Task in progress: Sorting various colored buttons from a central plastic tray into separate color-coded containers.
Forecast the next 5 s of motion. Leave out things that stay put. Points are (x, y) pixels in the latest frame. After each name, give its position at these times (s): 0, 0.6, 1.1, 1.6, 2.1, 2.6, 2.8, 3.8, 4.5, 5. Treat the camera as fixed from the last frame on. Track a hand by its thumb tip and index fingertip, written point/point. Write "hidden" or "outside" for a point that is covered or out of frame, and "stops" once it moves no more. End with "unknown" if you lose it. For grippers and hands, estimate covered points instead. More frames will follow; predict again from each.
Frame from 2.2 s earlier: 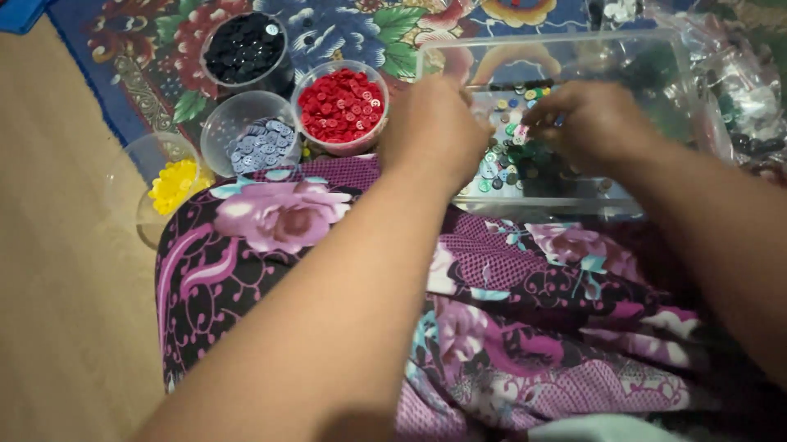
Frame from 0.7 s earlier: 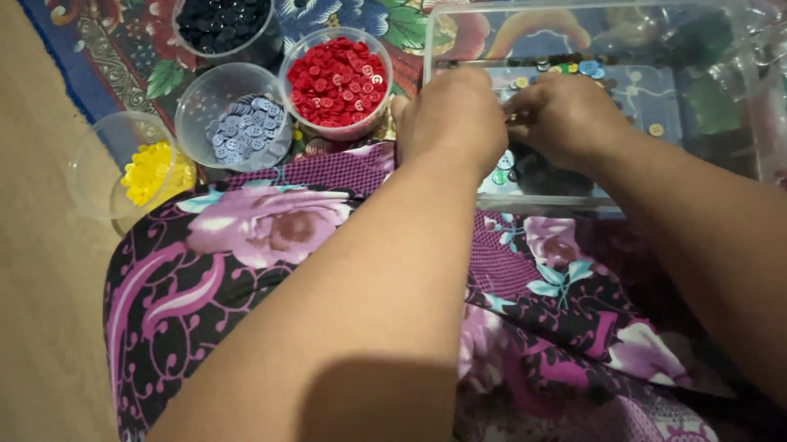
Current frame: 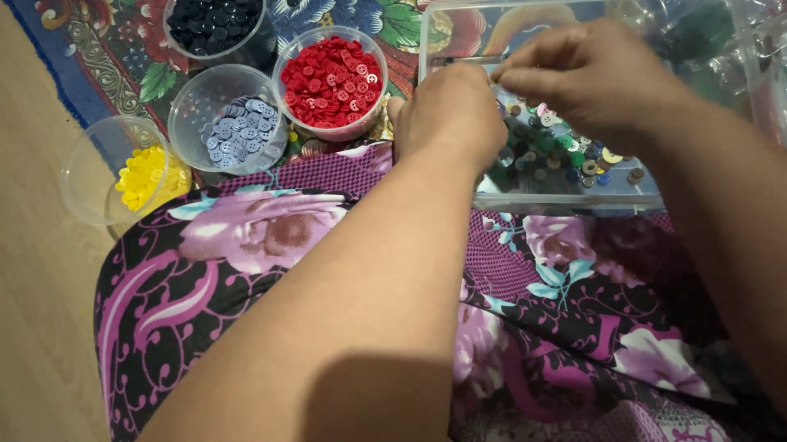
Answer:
right hand: (507, 82)/(500, 82) (518, 119)/(525, 106) (504, 91)/(504, 96) (508, 122)/(493, 113) (528, 75)/(530, 77) (546, 89)/(558, 78) (534, 100)/(525, 84) (521, 69)/(517, 68) (524, 98)/(535, 93) (518, 99)/(504, 88)

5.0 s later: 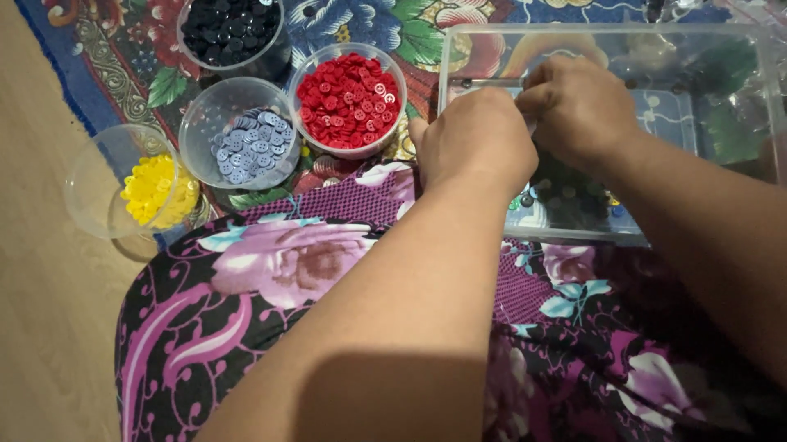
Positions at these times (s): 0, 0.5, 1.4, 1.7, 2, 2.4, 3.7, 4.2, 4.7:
small clear zip bag with red seal: hidden (514, 97) (502, 81) (507, 86) (513, 91) stops
left hand: (509, 136)/(505, 136) (497, 142)/(497, 134) (485, 97)/(481, 84) (489, 130)/(479, 123) (491, 147)/(492, 143) (496, 100)/(500, 58) (487, 105)/(495, 97) (486, 119)/(498, 119) (501, 130)/(504, 110)
right hand: (534, 121)/(519, 110) (531, 101)/(536, 104) (545, 148)/(525, 141) (592, 126)/(583, 122) (543, 132)/(538, 115) (565, 120)/(557, 103) (511, 148)/(523, 144) (524, 99)/(523, 109) (525, 114)/(526, 121)

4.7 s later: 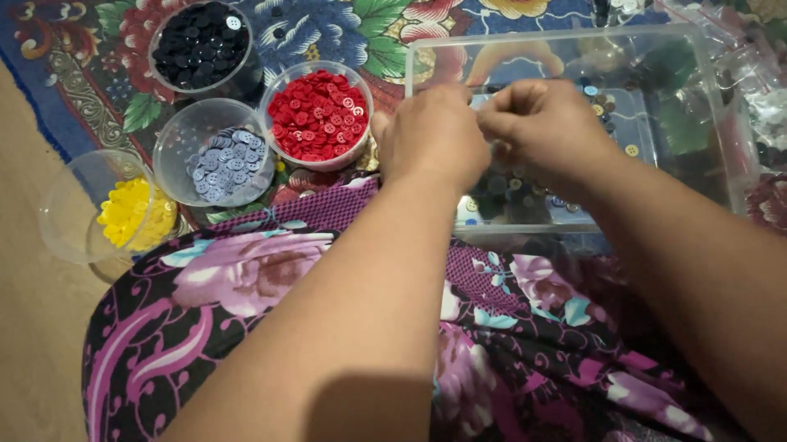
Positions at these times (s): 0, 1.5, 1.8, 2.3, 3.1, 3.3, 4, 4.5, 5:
small clear zip bag with red seal: (475, 103) (438, 59) (441, 65) (437, 65) (452, 100) (460, 93) (479, 100) (495, 96) (480, 94)
left hand: (463, 138)/(466, 119) (408, 65)/(419, 58) (417, 73)/(429, 67) (424, 70)/(428, 67) (444, 107)/(433, 112) (461, 109)/(446, 105) (467, 112)/(460, 118) (500, 114)/(478, 114) (477, 113)/(458, 117)
right hand: (484, 122)/(486, 129) (455, 139)/(448, 124) (438, 137)/(451, 131) (448, 169)/(447, 161) (496, 117)/(503, 134) (501, 71)/(501, 83) (495, 79)/(492, 87) (530, 102)/(511, 83) (599, 141)/(586, 127)

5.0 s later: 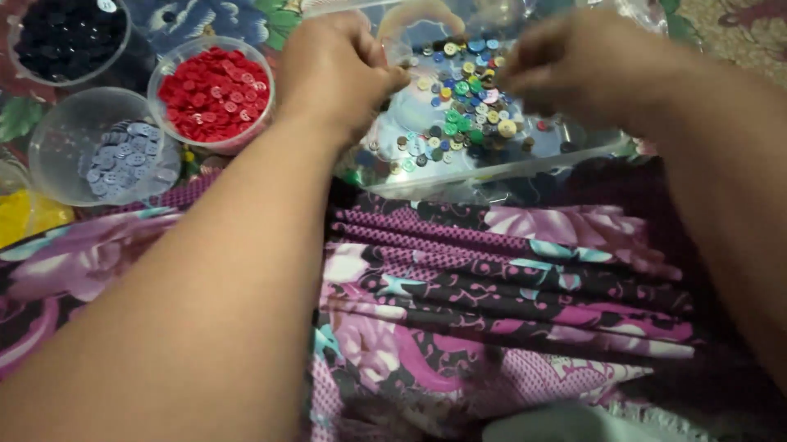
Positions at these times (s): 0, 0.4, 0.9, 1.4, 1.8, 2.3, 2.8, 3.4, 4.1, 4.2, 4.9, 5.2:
small clear zip bag with red seal: (393, 59) (376, 54) (369, 58) (373, 46) (375, 48) (381, 52) (366, 38) (368, 53) (398, 82) (403, 84) (463, 137) (465, 136)
left hand: (394, 79)/(373, 84) (385, 82)/(371, 33) (361, 70)/(368, 68) (373, 61)/(376, 46) (373, 61)/(378, 47) (380, 59)/(381, 67) (357, 44)/(365, 46) (369, 58)/(372, 62) (399, 105)/(395, 98) (413, 99)/(421, 73) (432, 146)/(447, 132) (499, 176)/(446, 99)
right hand: (513, 96)/(502, 84) (440, 150)/(435, 132) (419, 141)/(423, 145) (405, 160)/(396, 151) (402, 152)/(386, 140) (395, 168)/(409, 170) (392, 163)/(384, 168) (410, 85)/(412, 90) (421, 82)/(378, 74) (411, 102)/(378, 77) (496, 111)/(452, 48) (506, 116)/(461, 63)

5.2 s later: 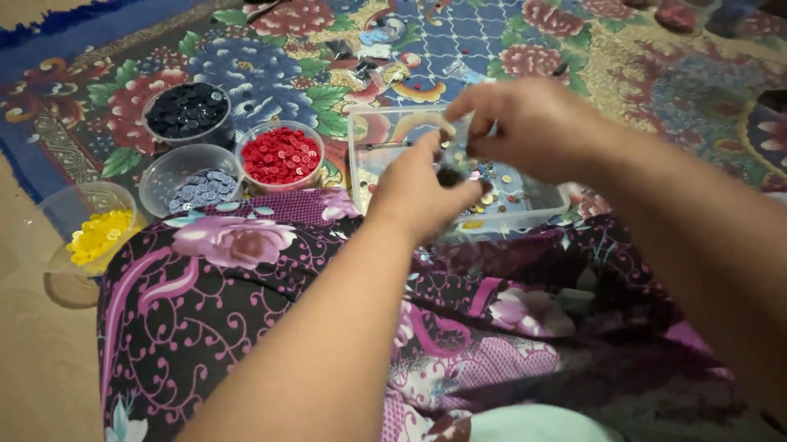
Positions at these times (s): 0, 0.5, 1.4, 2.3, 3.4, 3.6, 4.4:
small clear zip bag with red seal: (453, 166) (453, 161) (419, 156) (427, 176) (434, 179) stops
left hand: (474, 191)/(441, 145) (456, 186)/(442, 179) (408, 164)/(414, 162) (419, 190)/(423, 191) (422, 193)/(425, 193) stops
right hand: (478, 152)/(452, 121) (460, 185)/(441, 138) (500, 135)/(496, 123) (483, 175)/(470, 167) (451, 163)/(447, 164) (462, 148)/(465, 153) (460, 174)/(461, 178)

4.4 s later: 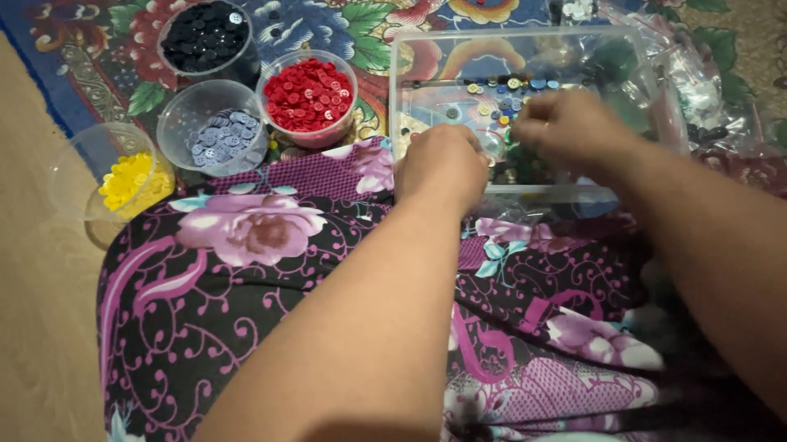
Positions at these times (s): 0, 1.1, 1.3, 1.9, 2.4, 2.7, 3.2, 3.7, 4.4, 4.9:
right hand: (519, 134)/(520, 139) (562, 115)/(573, 112) (545, 159)/(534, 148) (536, 166)/(524, 161) (525, 164)/(526, 152) (526, 133)/(533, 137) (546, 84)/(541, 85) (542, 168)/(550, 152) (522, 117)/(525, 116) (586, 132)/(567, 114)

